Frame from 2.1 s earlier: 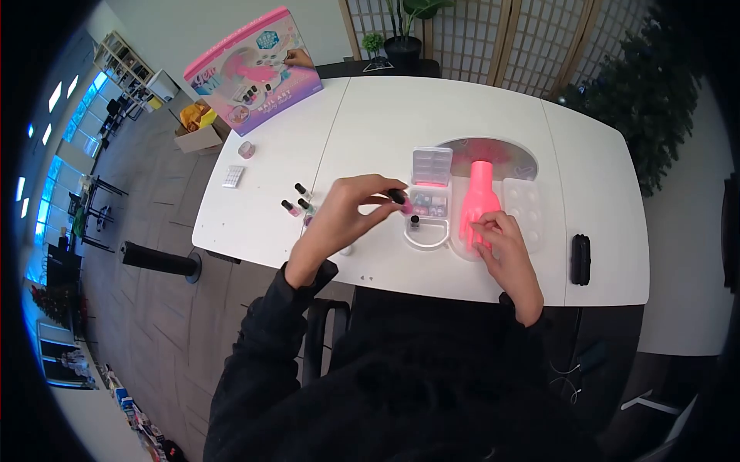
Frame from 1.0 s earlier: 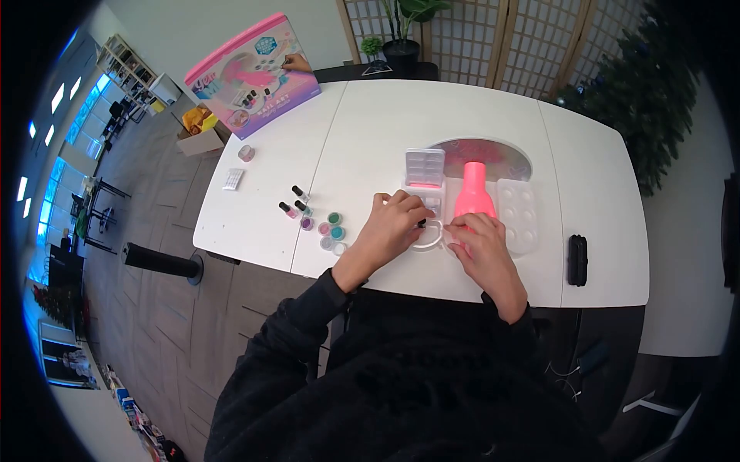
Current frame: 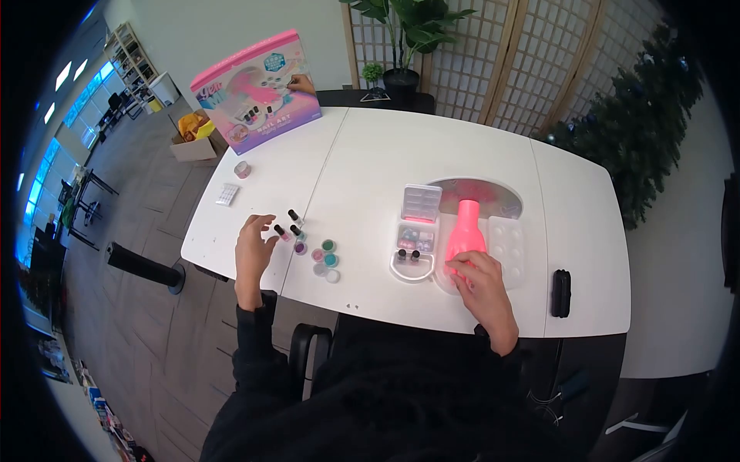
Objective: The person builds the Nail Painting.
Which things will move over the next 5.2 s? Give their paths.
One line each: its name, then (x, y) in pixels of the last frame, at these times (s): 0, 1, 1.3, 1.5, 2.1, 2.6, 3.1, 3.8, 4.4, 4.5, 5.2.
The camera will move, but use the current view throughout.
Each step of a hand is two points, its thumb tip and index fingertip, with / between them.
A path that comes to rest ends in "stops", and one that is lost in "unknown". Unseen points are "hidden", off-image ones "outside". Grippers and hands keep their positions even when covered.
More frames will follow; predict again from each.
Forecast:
pink nail polish bottle: (282, 233) (313, 212) (335, 217) (360, 229) (418, 268) (449, 256) (426, 262) (367, 236) stops
clear nail polish bottle: (296, 218) (296, 218) (296, 218) (296, 218) (296, 218) (296, 218) (296, 218) (296, 218) (296, 218) (297, 215) (429, 252)
left hand: (276, 234)/(273, 215) (306, 211)/(313, 197) (324, 215)/(339, 203) (345, 220)/(364, 214) (407, 261)/(428, 255) (413, 267)/(424, 242) (413, 276)/(427, 246) (365, 240)/(367, 229) (295, 208)/(293, 194) (299, 210)/(298, 197) (425, 255)/(432, 243)
right hand: (454, 274)/(450, 263) (461, 268)/(457, 260) (463, 266)/(459, 258) (461, 267)/(457, 258) (415, 276)/(424, 237) (441, 261)/(449, 240) (416, 270)/(433, 229) (428, 262)/(429, 241) (425, 270)/(429, 234) (426, 267)/(431, 232) (431, 256)/(436, 236)

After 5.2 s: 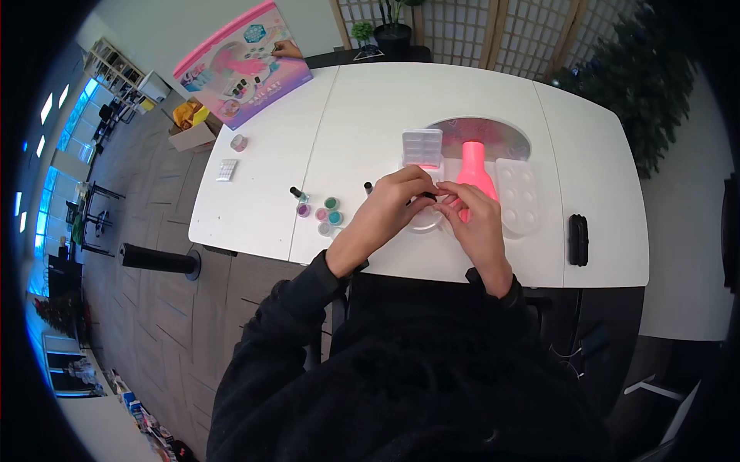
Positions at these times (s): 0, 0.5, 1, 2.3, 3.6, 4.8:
pink nail polish bottle: (369, 188) (369, 188) (369, 188) (369, 188) (417, 201) (426, 215)
teal nail polish bottle: (299, 194) (299, 194) (299, 194) (411, 215) stops
left hand: (430, 202)/(436, 188) (432, 214)/(446, 193) (294, 183)/(296, 164) (408, 220)/(418, 208) (412, 205)/(419, 190) (420, 219)/(428, 208)
right hand: (437, 203)/(440, 180) (455, 199)/(452, 179) (478, 193)/(475, 175) (480, 198)/(476, 185) (478, 202)/(474, 188) (451, 212)/(450, 182)

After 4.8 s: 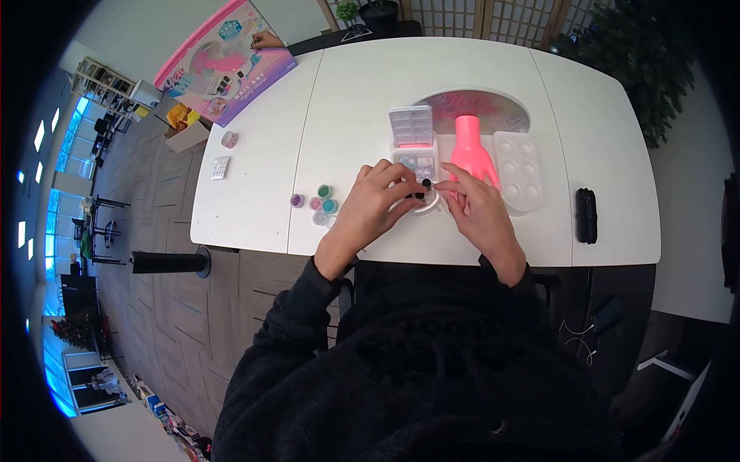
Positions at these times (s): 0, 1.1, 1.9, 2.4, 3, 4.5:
purple glitter jar: (297, 200) (297, 200) (297, 204) (311, 201) (327, 188) hidden
left hand: (414, 202)/(421, 190) (406, 196)/(412, 184) (295, 213)/(298, 191) (318, 209)/(317, 188) (334, 195)/(334, 179) (394, 173)/(395, 147)
right hand: (447, 192)/(443, 161) (440, 199)/(437, 170) (441, 201)/(439, 170) (441, 202)/(438, 171) (442, 205)/(438, 173) (461, 188)/(454, 159)

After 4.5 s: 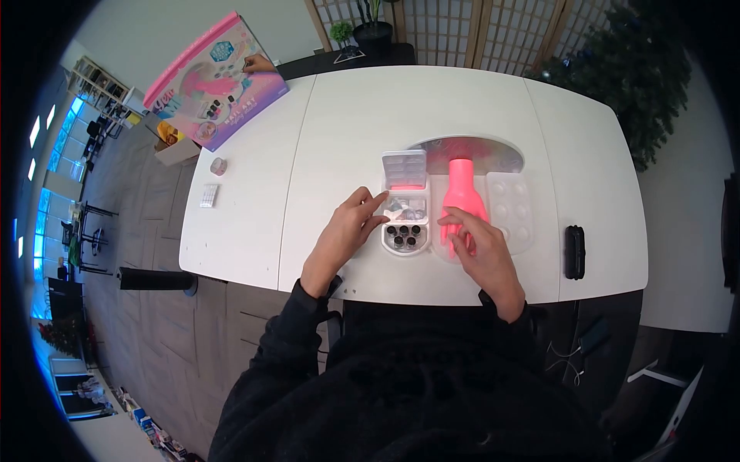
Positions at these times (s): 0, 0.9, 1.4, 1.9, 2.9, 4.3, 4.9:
purple glitter jar: hidden hidden (336, 240) (397, 266) (402, 248) (503, 200) (500, 191)
left hand: (386, 216)/(388, 189) (317, 224)/(322, 201) (351, 241)/(349, 220) (398, 271)/(401, 251) (405, 258)/(400, 204) (379, 213)/(387, 186) (365, 212)/(374, 187)
right hand: (453, 234)/(447, 205) (456, 240)/(450, 218) (423, 260)/(416, 243) (408, 265)/(413, 244) (400, 260)/(404, 227) (499, 203)/(498, 182) (498, 195)/(501, 185)

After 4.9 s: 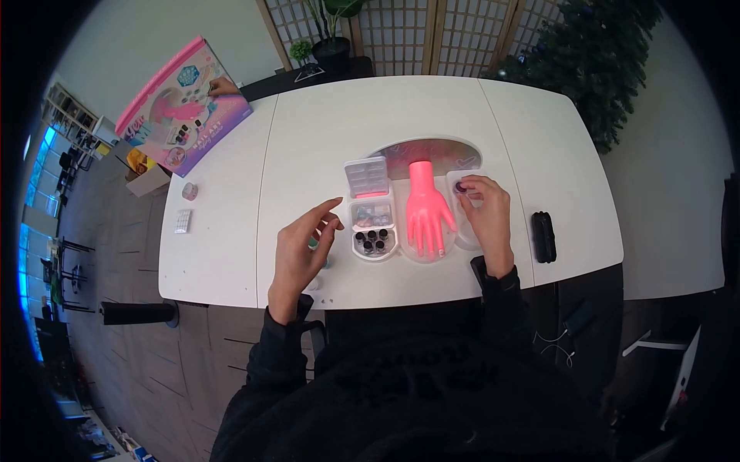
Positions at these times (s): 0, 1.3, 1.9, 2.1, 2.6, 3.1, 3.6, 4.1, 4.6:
green glitter jar: hidden (311, 230) (382, 246) (388, 253) (435, 225) (452, 219) (456, 220) stops
left hand: (333, 221)/(338, 196) (316, 237)/(315, 218) (384, 257)/(375, 205) (388, 261)/(383, 212) (306, 237)/(308, 217) (323, 278)/(307, 243) (327, 272)/(310, 239) (327, 268)/(312, 237) (326, 264)/(316, 238)
right hand: (460, 192)/(462, 182) (467, 210)/(462, 187) (390, 260)/(384, 240) (393, 259)/(386, 244) (431, 235)/(430, 212) (451, 226)/(449, 203) stops

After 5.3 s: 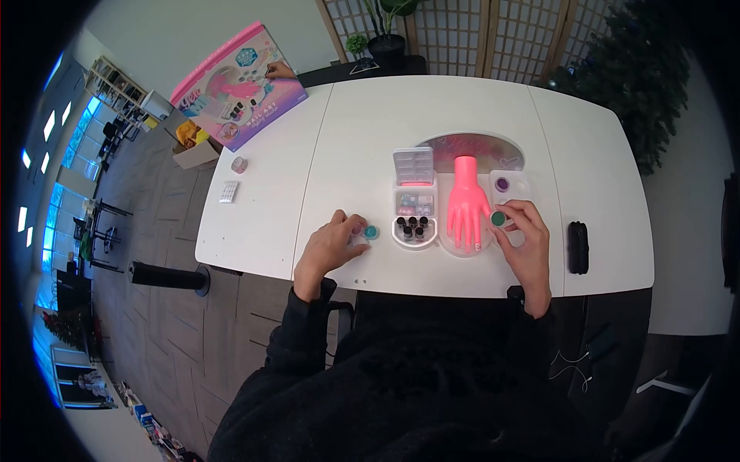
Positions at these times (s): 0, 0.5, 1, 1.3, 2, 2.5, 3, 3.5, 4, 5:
green glitter jar: (498, 218) (498, 220) (523, 217) (520, 217) (529, 205) (541, 195) (528, 191) (524, 188) stops
left hand: (364, 245)/(361, 223) (366, 242)/(358, 223) (352, 226)/(349, 220) (351, 225)/(349, 216) (348, 216)/(360, 201) (360, 222)/(365, 202) (348, 227)/(352, 211) (347, 226)/(352, 216) (351, 226)/(354, 216) (373, 233)/(364, 218)
right hand: (495, 225)/(497, 201) (495, 226)/(498, 201) (517, 225)/(521, 207) (515, 225)/(520, 206) (524, 210)/(525, 185) (541, 204)/(544, 182) (530, 198)/(523, 180) (528, 196)/(525, 181) (538, 208)/(523, 185) (523, 212)/(518, 188)

